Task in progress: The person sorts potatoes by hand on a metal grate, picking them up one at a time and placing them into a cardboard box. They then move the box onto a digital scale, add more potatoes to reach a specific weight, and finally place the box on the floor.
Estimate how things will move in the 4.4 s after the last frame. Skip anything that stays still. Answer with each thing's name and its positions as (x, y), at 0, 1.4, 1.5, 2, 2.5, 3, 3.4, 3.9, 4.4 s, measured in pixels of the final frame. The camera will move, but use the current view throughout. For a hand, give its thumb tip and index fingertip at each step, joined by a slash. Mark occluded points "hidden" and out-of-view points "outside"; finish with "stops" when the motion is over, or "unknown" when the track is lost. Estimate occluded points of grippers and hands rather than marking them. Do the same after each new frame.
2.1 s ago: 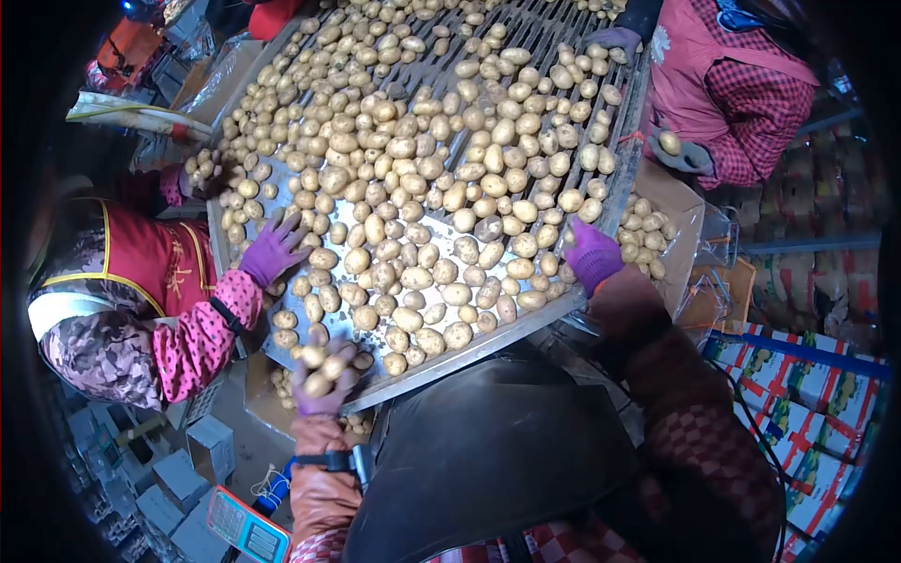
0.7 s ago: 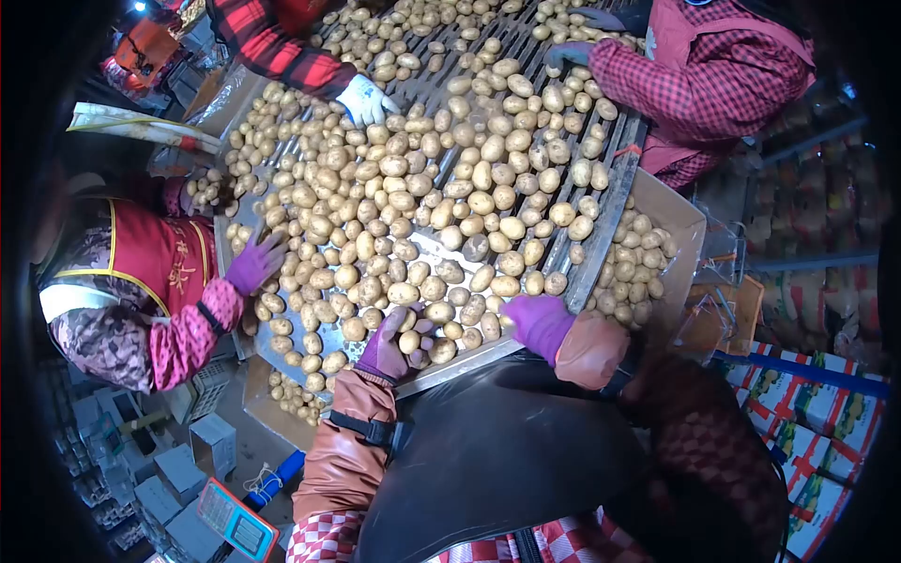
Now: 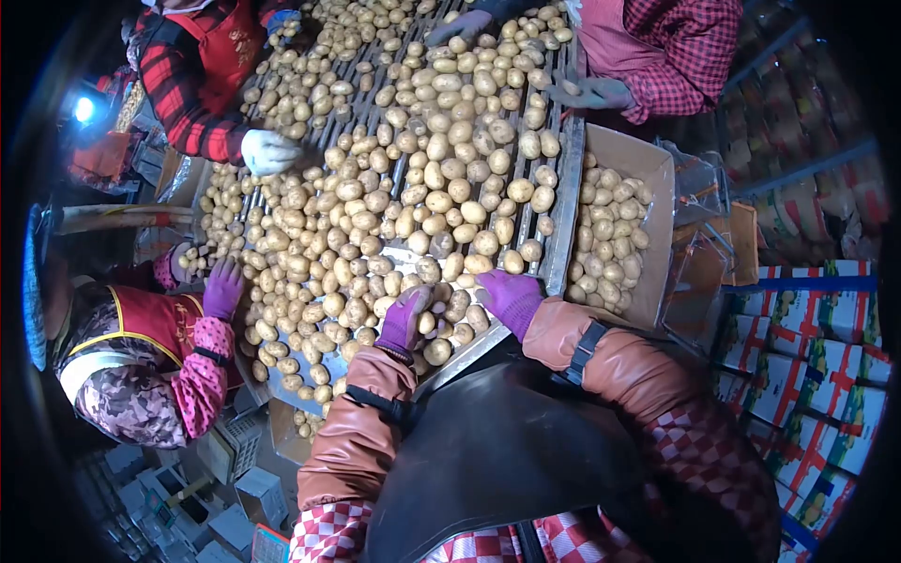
handful of yellow potatoes: (427, 321) (467, 313) (451, 316) (384, 353) (395, 297) (375, 301) (393, 268) (363, 300) hidden
left hand: (426, 288)/(439, 294) (482, 281)/(494, 288) (460, 283)/(473, 289) (367, 322)/(392, 325) (362, 277)/(395, 267) (339, 292)/(370, 275) (362, 256)/(392, 241) (334, 295)/(353, 268) (282, 438)/(286, 433)
right hand: (481, 302)/(478, 287) (779, 249)/(785, 242) (753, 225)/(758, 215) (460, 227)/(459, 201) (421, 270)/(410, 245) (458, 164)/(457, 150) (404, 211)/(403, 191) (379, 195)/(380, 175) (404, 199)/(403, 174)

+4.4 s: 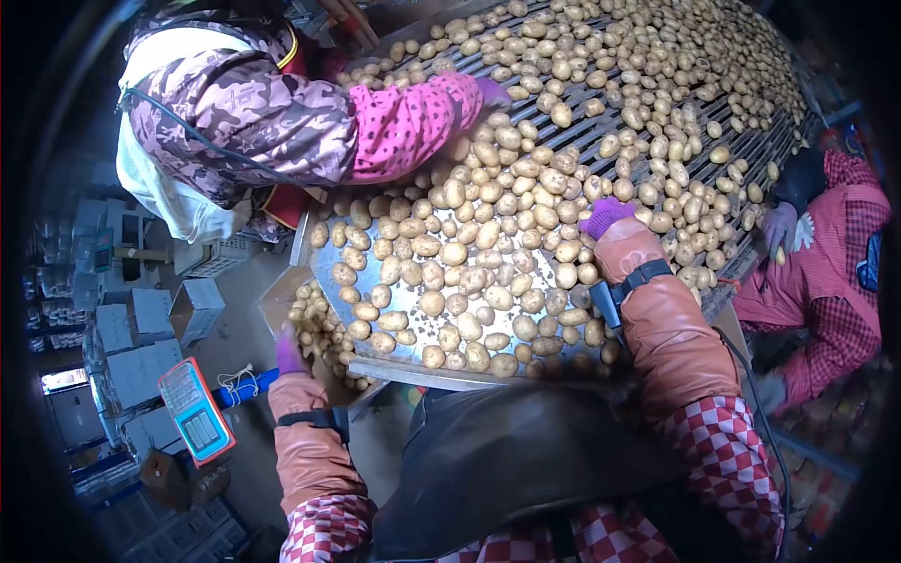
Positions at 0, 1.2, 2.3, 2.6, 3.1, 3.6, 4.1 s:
handful of yellow potatoes: hidden (584, 271) (629, 303) (642, 281) (626, 273) (637, 287) (647, 313)
left hand: (292, 316)/(295, 311) (579, 258)/(564, 227) (543, 176)/(548, 154) (534, 191)/(536, 167) (584, 218)/(583, 188) (665, 191)/(659, 181) (669, 200)/(678, 191)
right hand: (584, 229)/(599, 208) (609, 256)/(574, 246) (620, 303)/(626, 292) (623, 283)/(635, 260) (654, 275)/(632, 253) (656, 279)/(639, 263) (668, 310)/(654, 283)

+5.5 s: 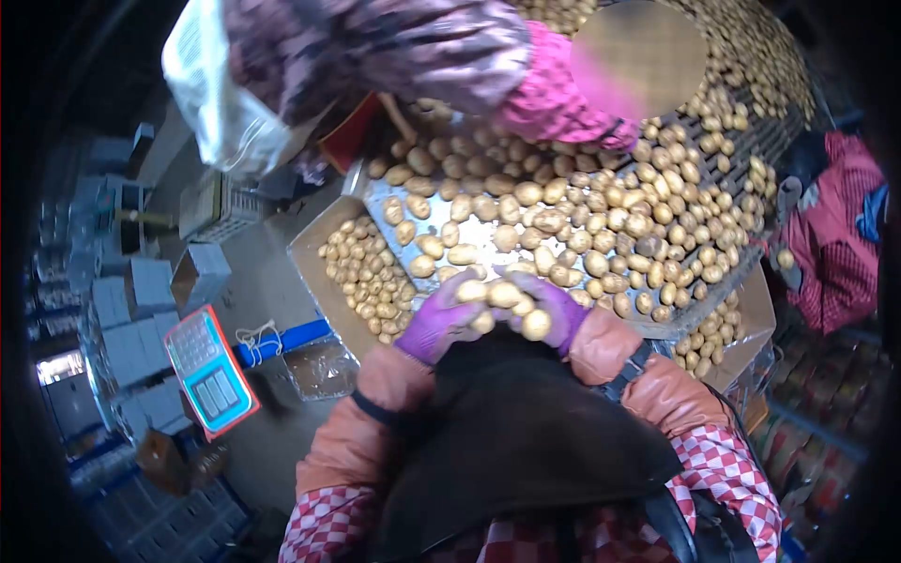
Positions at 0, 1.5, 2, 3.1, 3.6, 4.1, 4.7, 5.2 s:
handful of yellow potatoes: hidden hidden hidden hidden hidden (601, 174) (587, 184) (627, 208)
left hand: (476, 300)/(479, 276) (586, 213)/(575, 176) (601, 239)/(608, 222) (594, 177)/(600, 155) (587, 148)/(587, 136) (608, 148)/(613, 158) (580, 152)/(602, 174) (611, 195)/(597, 172)
right hand: (515, 275)/(490, 281) (676, 236)/(686, 215) (869, 337)/(869, 288) unknown

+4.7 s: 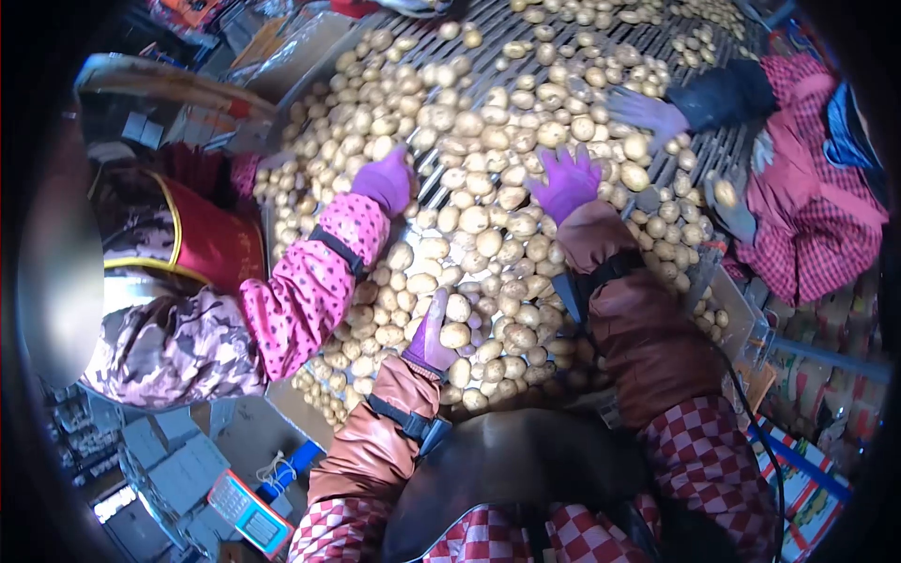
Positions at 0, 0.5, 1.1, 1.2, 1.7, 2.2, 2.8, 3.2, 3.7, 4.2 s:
handful of yellow potatoes: (456, 322) (501, 342) (533, 342) (534, 346) (511, 356) (521, 363) (504, 397) (502, 400) (533, 394) (390, 471)
left hand: (439, 290)/(473, 298) (474, 343)/(459, 312) (502, 351)/(503, 331) (471, 347)/(474, 331) (395, 309)/(397, 280) (489, 288)/(493, 281) (450, 390)/(441, 364) (442, 378)/(436, 352) (440, 353)/(438, 341) (377, 489)/(359, 456)
right hand: (530, 181)/(544, 149) (523, 312)/(495, 307) (536, 309)/(511, 321) (541, 310)/(513, 323) (518, 315)/(482, 341) (527, 318)/(488, 347) (502, 359)/(463, 375) (506, 385)/(475, 384) (547, 381)/(513, 368) (387, 447)/(380, 453)

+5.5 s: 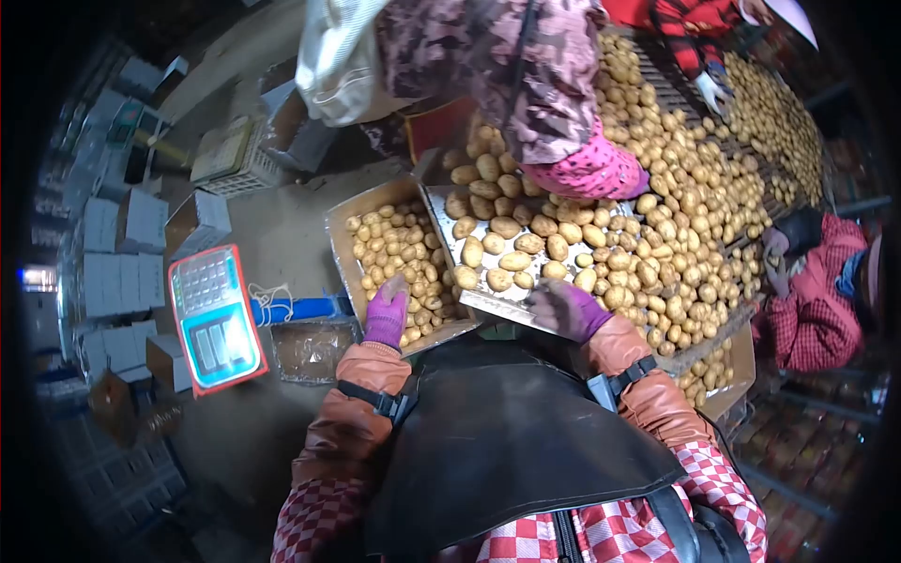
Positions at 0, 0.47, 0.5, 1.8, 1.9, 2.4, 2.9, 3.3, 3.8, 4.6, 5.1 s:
handful of yellow potatoes: hidden hidden hidden (621, 266) (616, 258) (631, 224) (668, 217) (653, 224) (657, 230) (656, 239) (649, 235)
left hand: (406, 292)/(405, 279) (491, 258)/(476, 235) (494, 261)/(478, 238) (534, 215)/(517, 203) (533, 214)/(515, 201) (573, 138)/(553, 114) (535, 139)/(540, 122) (516, 149)/(517, 120) (545, 159)/(535, 118) (536, 172)/(529, 135) (553, 164)/(535, 133)
right hand: (554, 281)/(541, 285) (650, 266)/(632, 260) (652, 267)/(635, 261) (612, 247)/(591, 244) (604, 246)/(585, 237) (637, 202)/(608, 199) (675, 207)/(652, 194) (660, 206)/(632, 201) (665, 213)/(642, 199) (663, 224)/(643, 209) (652, 221)/(640, 203)

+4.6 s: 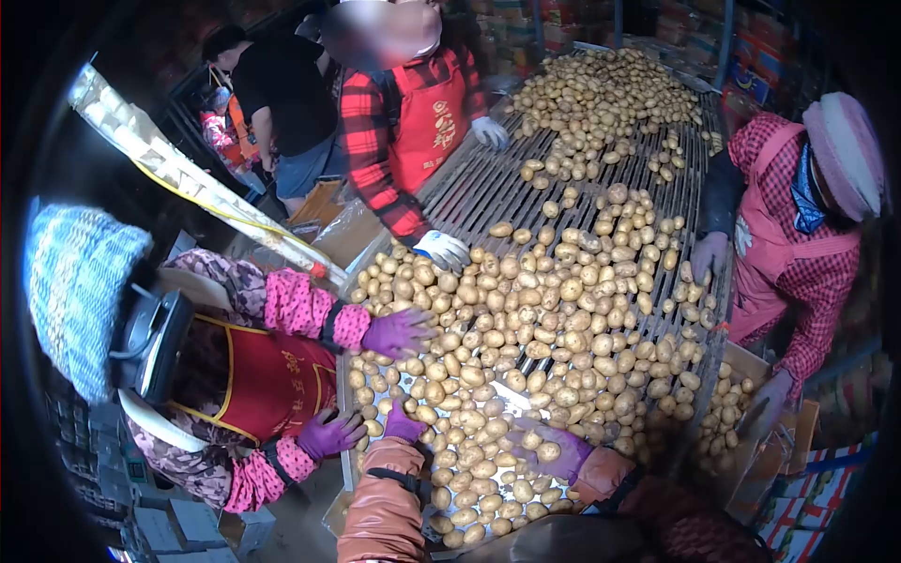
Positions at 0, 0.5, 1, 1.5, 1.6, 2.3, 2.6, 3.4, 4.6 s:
handful of yellow potatoes: (541, 446) (532, 447) (528, 447) (567, 442) (568, 433) (579, 414) (572, 403) (490, 527) hidden
left hand: (431, 426)/(407, 396) (430, 424)/(407, 397) (506, 450)/(513, 417) (550, 437)/(553, 406) (517, 388)/(513, 376) (472, 374)/(468, 345) (482, 377)/(472, 359) (505, 529)/(481, 507) (480, 420)/(453, 405)
right hand: (538, 430)/(516, 424) (526, 434)/(508, 424) (519, 449)/(502, 434) (567, 417)/(546, 419) (570, 408)/(545, 416) (578, 404)/(564, 396) (585, 392)/(564, 387) (477, 530)/(466, 526) (565, 460)/(546, 455)

